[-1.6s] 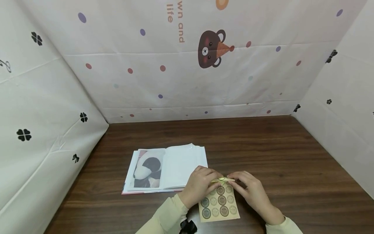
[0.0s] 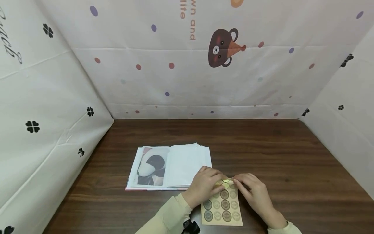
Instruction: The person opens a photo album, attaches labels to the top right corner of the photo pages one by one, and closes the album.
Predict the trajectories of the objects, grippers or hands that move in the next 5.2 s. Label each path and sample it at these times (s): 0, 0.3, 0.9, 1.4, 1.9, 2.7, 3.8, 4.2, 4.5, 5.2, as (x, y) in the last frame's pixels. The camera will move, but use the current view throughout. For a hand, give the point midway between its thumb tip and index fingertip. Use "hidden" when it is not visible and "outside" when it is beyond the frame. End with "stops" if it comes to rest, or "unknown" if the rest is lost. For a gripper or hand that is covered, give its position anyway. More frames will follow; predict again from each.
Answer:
yellow sheet of round stickers: (221, 203) (220, 200) (221, 196) (222, 196) (224, 197) (224, 198) (201, 198) stops
round tan sticker: hidden hidden (233, 170) (234, 171) (235, 170) (232, 170) (197, 157) (182, 151) (170, 150) (164, 153)
left hand: (228, 185) (227, 183) (229, 180) (229, 180) (231, 184) (218, 178) (196, 190) (189, 189) stops
right hand: (236, 183) (237, 179) (239, 172) (239, 172) (241, 170) (237, 172) (202, 158) (186, 152) (173, 150) (166, 152)

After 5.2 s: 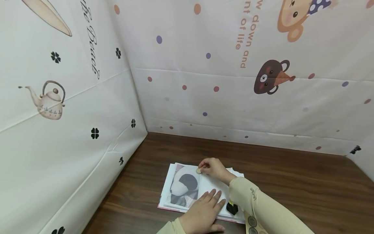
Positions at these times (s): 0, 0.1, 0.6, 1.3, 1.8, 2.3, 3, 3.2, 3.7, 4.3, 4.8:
left hand: (227, 217) (227, 217) (227, 218) (226, 218) (226, 218) (227, 220) (225, 217) (225, 217) (224, 214) (201, 206) (178, 201)
right hand: (201, 171) (201, 171) (200, 173) (201, 174) (202, 175) (204, 176) (231, 196) (234, 209) (235, 215) stops

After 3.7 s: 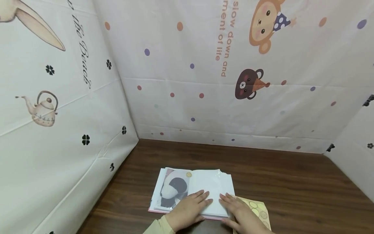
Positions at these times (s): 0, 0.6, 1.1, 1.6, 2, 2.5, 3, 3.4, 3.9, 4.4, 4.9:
white photo album: (191, 192) (191, 192) (191, 192) (191, 192) (192, 191) (192, 191) (192, 191) (193, 190) (195, 190) (201, 190) (207, 190)
left hand: (210, 212) (189, 206) (167, 202) (165, 200) (163, 202) (159, 204) (157, 202) (156, 200) (166, 197) (188, 196) (212, 203)

